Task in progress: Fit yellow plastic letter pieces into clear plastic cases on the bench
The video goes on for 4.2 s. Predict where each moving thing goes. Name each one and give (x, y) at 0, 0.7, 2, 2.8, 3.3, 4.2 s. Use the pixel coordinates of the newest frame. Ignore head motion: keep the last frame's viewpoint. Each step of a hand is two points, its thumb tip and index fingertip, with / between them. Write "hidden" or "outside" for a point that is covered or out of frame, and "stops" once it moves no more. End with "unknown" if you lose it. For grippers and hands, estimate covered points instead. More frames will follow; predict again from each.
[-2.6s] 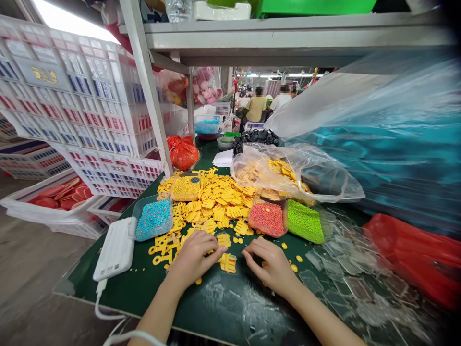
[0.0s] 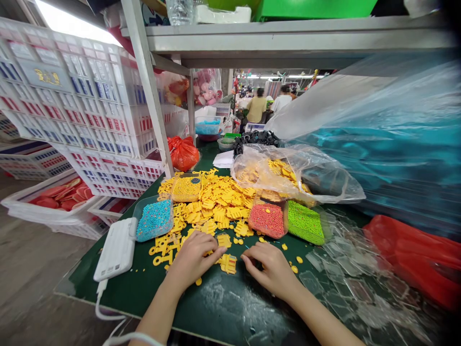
left hand: (226, 249)/(218, 257) (226, 250)/(219, 256) (239, 264)/(242, 263) (228, 258)/(228, 260) (197, 175)/(198, 179) (190, 192)/(185, 193)
right hand: (243, 256)/(244, 264) (243, 256)/(243, 264) (240, 265)/(239, 267) (267, 216)/(267, 215) (270, 221)/(268, 223) (271, 223)/(269, 225)

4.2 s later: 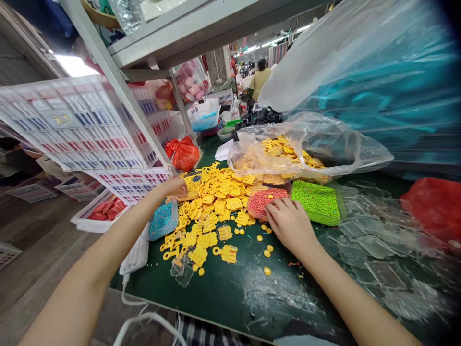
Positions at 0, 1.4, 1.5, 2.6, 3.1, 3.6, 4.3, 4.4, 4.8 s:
left hand: (191, 191)/(187, 192) (230, 255)/(236, 252) (228, 252)/(233, 247) (228, 250)/(231, 248) (221, 244)/(225, 241) (219, 243)/(224, 243) (222, 247)/(225, 246) stops
right hand: (268, 210)/(268, 213) (235, 261)/(240, 262) (236, 261)/(242, 262) (232, 257)/(235, 258) (284, 197)/(281, 195) (322, 207)/(320, 205) (321, 201)/(321, 200) (319, 203)/(319, 199) (301, 201)/(308, 200)

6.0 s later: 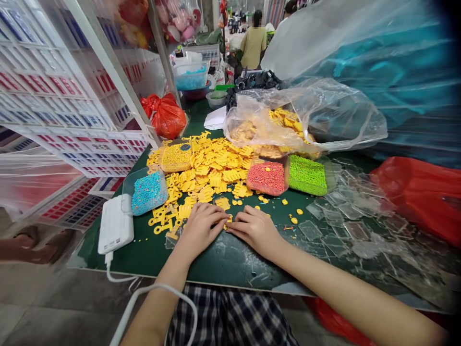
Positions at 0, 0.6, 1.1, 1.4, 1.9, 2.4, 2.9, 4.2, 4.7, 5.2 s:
clear plastic case cover: hidden hidden hidden hidden hidden hidden hidden (231, 205) (235, 206) (244, 208)
left hand: (225, 220)/(229, 218) (225, 220)/(228, 217) (229, 223)/(229, 221) (228, 223)/(229, 221) (233, 228)/(232, 227) (290, 206)/(281, 205) (329, 201)/(326, 201) (230, 202)/(232, 205) (228, 200)/(231, 201) (239, 212)/(240, 205)
right hand: (226, 229)/(225, 226) (229, 228)/(229, 225) (258, 190)/(258, 191) (310, 163)/(313, 166) (316, 169)/(317, 172) (353, 164)/(341, 164) (348, 166)/(338, 170) (233, 208)/(230, 212) (237, 204)/(244, 218) (243, 194)/(243, 209)

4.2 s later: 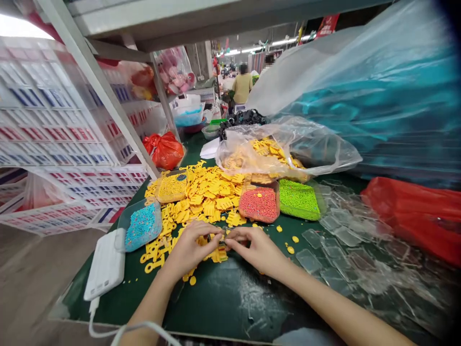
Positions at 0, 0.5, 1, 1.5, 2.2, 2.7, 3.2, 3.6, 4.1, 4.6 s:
clear plastic case cover: (223, 237) (226, 239) (234, 241) (222, 247) (217, 238) (219, 253) stops
left hand: (221, 235)/(224, 237) (219, 233)/(223, 233) (229, 246)/(231, 238) (223, 249)/(220, 249) (215, 252)/(216, 233) (216, 267)/(218, 247) (217, 268)/(223, 248) (217, 267)/(219, 247) (218, 262)/(218, 250) (217, 265)/(217, 253)
right hand: (225, 241)/(222, 246) (228, 237)/(236, 252) (231, 227)/(235, 241) (223, 252)/(225, 258) (221, 264)/(223, 245) (224, 262)/(225, 251) (219, 270)/(225, 249) (221, 267)/(228, 251) stops

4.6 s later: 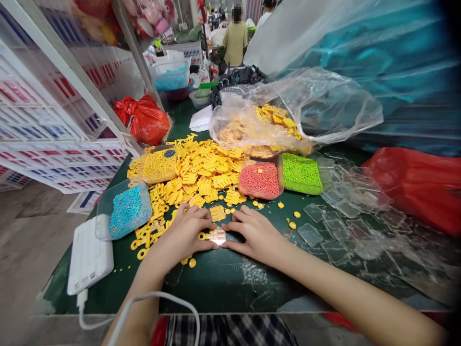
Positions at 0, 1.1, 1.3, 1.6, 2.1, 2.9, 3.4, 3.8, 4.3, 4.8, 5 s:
yellow slotted plastic piece with ring handle: (217, 236) (200, 231) stops
clear plastic case cover: (218, 236) (200, 229) stops
yellow slotted plastic piece with ring handle: hidden hidden hidden hidden hidden (219, 238) (221, 245) (223, 246) (222, 251) stops
left hand: (216, 245)/(215, 233) (226, 239)/(226, 238) (198, 205)/(202, 202) (180, 190)/(177, 184) (219, 222)/(227, 207) (143, 257)/(145, 248) (140, 258)/(144, 255) (202, 251)/(202, 252) (211, 260)/(212, 252) (215, 259)/(216, 250) (213, 253)/(215, 247)
right hand: (221, 245)/(223, 231) (233, 161)/(232, 162) (225, 204)/(221, 206) (233, 201)/(228, 203) (224, 210)/(220, 209) (219, 234)/(207, 229) (221, 251)/(217, 240) (233, 256)/(221, 238) (230, 255)/(222, 242) (226, 255)/(223, 245) (227, 258)/(223, 244)

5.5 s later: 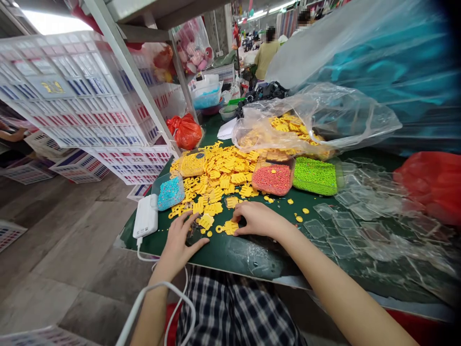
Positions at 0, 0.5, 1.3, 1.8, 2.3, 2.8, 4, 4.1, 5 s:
left hand: (204, 235)/(199, 215) (212, 222)/(211, 209) (165, 203)/(162, 204) (174, 193)/(173, 195) (235, 224)/(236, 224) (234, 224)/(238, 222) (199, 167)/(192, 169) unknown

